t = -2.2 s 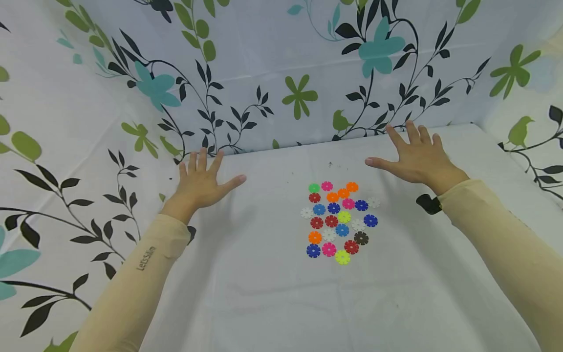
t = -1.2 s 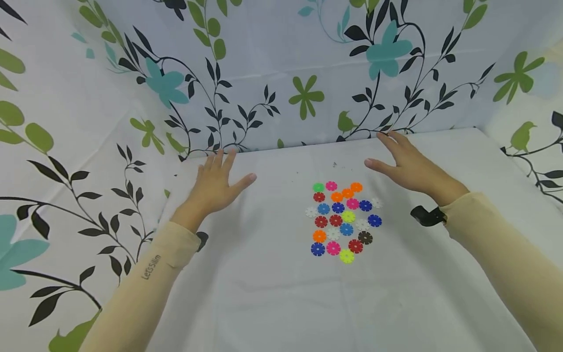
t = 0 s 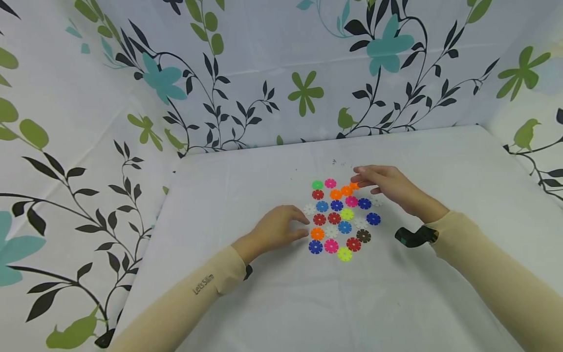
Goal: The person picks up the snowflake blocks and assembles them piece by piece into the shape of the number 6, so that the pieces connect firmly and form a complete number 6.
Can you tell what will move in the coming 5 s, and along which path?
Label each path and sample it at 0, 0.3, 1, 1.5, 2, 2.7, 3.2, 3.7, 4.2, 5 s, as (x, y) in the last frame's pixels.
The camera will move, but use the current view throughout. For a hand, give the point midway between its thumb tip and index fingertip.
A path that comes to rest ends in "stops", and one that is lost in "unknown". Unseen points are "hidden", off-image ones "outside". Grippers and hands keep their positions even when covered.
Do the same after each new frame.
dark blue snowflake block: (316, 247) (316, 247) (316, 247) (314, 248) (313, 248) (310, 225) (309, 220) (306, 215) (304, 213) (300, 210)
yellow snowflake block: (344, 254) (344, 254) (344, 254) (343, 254) (343, 255) (333, 246) (323, 216) (316, 207) (314, 204) (305, 200)
left hand: (304, 230) (308, 238) (311, 245) (311, 246) (310, 246) (305, 224) (303, 219) (301, 213) (299, 211) (297, 205)
right hand: (350, 173) (340, 203) (338, 249) (337, 251) (337, 254) (330, 246) (320, 220) (312, 209) (309, 204) (302, 203)

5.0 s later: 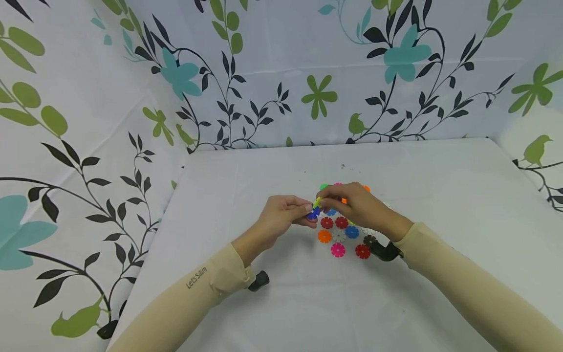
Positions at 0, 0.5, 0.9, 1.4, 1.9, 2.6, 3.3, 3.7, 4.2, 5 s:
dark blue snowflake block: (312, 212) (316, 214) (307, 219) (302, 211) (301, 209) (297, 206) (296, 204) (295, 205) (294, 205) (301, 212)
yellow snowflake block: (318, 202) (320, 203) (314, 208) (306, 198) (301, 196) (295, 194) (294, 193) (295, 193) (295, 193) (308, 201)
light blue snowflake block: (352, 232) (352, 232) (352, 232) (352, 232) (352, 232) (352, 232) (352, 232) (350, 232) (346, 231) (322, 195)
left hand: (309, 207) (310, 207) (311, 210) (305, 200) (299, 198) (292, 195) (290, 193) (292, 194) (292, 194) (304, 201)
right hand: (314, 205) (314, 202) (312, 207) (323, 180) (336, 169) (342, 203) (346, 235) (346, 234) (342, 230) (318, 192)

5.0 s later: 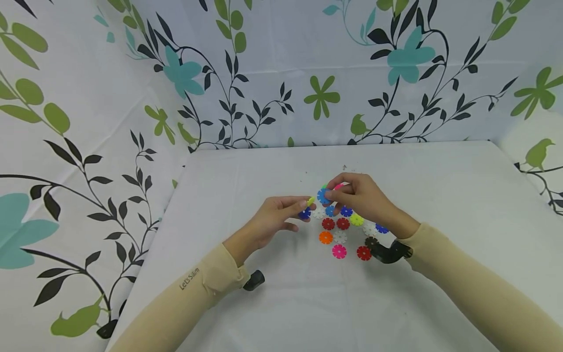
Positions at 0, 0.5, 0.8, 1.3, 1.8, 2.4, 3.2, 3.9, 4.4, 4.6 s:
dark blue snowflake block: (304, 213) (306, 216) (307, 217) (309, 218) (311, 220) (312, 224) (307, 227) (302, 227) stops
yellow snowflake block: (311, 201) (314, 205) (314, 205) (314, 206) (315, 209) (314, 212) (306, 214) (301, 214) stops
light blue snowflake block: (325, 197) (321, 198) (321, 198) (318, 196) (316, 197) (314, 201) (304, 205) (301, 206) stops
left hand: (306, 202) (308, 205) (307, 207) (307, 209) (308, 211) (305, 208) (299, 206) stops
right hand: (321, 193) (318, 194) (317, 193) (313, 193) (311, 195) (309, 197) (334, 166) (351, 158) (343, 175) (339, 186)

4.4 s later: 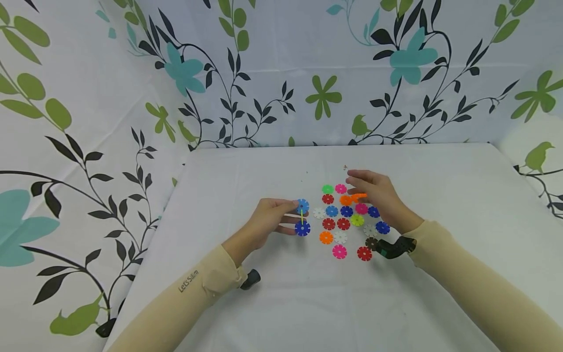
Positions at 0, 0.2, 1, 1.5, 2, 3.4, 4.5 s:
dark blue snowflake block: (347, 211) (347, 211) (347, 211) (346, 211) (346, 212) (317, 204) (315, 207)
left hand: (297, 206) (297, 207) (297, 209) (298, 210) (299, 211) (302, 210) (307, 212)
right hand: (344, 176) (340, 186) (340, 211) (340, 212) (341, 210) (314, 203) (314, 206)

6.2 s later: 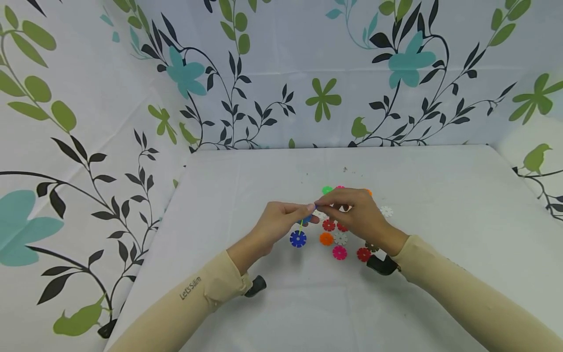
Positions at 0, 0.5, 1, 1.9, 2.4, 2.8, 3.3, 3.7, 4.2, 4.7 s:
dark blue snowflake block: (298, 239) (298, 234) (286, 232) (295, 236) (309, 236) (311, 236) (313, 237) stops
yellow snowflake block: (301, 228) (297, 221) (286, 220) (293, 224) (304, 225) (305, 224) (309, 225) (311, 229) stops
light blue snowflake block: (305, 219) (298, 212) (293, 210) (295, 214) (301, 215) (303, 215) (305, 216) (310, 219) stops
dark blue snowflake block: (314, 206) (305, 201) (299, 202) (300, 204) (303, 203) (305, 202) (308, 204) (313, 207) stops
pink snowflake block: hidden hidden (361, 210) (361, 210) (361, 210) (361, 210) (348, 204) (329, 199) (320, 197) (320, 197)
left hand: (310, 211) (303, 203) (293, 201) (297, 201) (301, 204) (301, 204) (303, 206) (306, 209) stops
right hand: (313, 208) (336, 173) (360, 162) (359, 196) (358, 210) (358, 210) (347, 202) (327, 197) (318, 195) (318, 195)

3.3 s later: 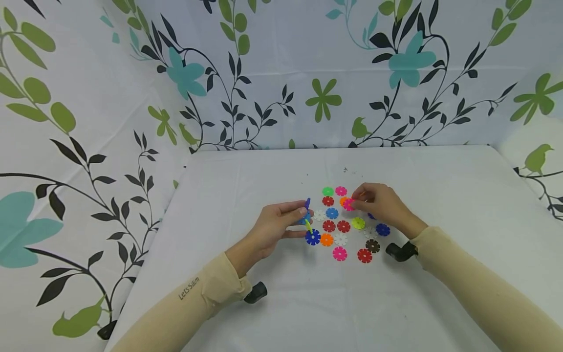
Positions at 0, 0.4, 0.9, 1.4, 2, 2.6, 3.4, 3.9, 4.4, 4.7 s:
dark blue snowflake block: (313, 238) (314, 241) (314, 241) (314, 242) (312, 242) (313, 247) (313, 251) (313, 249) stops
yellow snowflake block: (309, 226) (311, 230) (311, 230) (311, 231) (309, 231) (310, 236) stops
light blue snowflake block: (305, 217) (310, 220) (310, 221) (311, 222) (309, 223) (306, 226) (302, 230) stops
dark blue snowflake block: (308, 204) (312, 207) (312, 208) (313, 209) (312, 209) (311, 216) (307, 220) (305, 218) stops
pink snowflake block: (348, 204) (329, 200) (320, 198) (319, 198) (318, 198) (317, 205) (311, 211) (308, 208) stops
right hand: (347, 203) (327, 197) (318, 196) (317, 196) (316, 198) (315, 201) (319, 193) (337, 182) (343, 187) (340, 203)

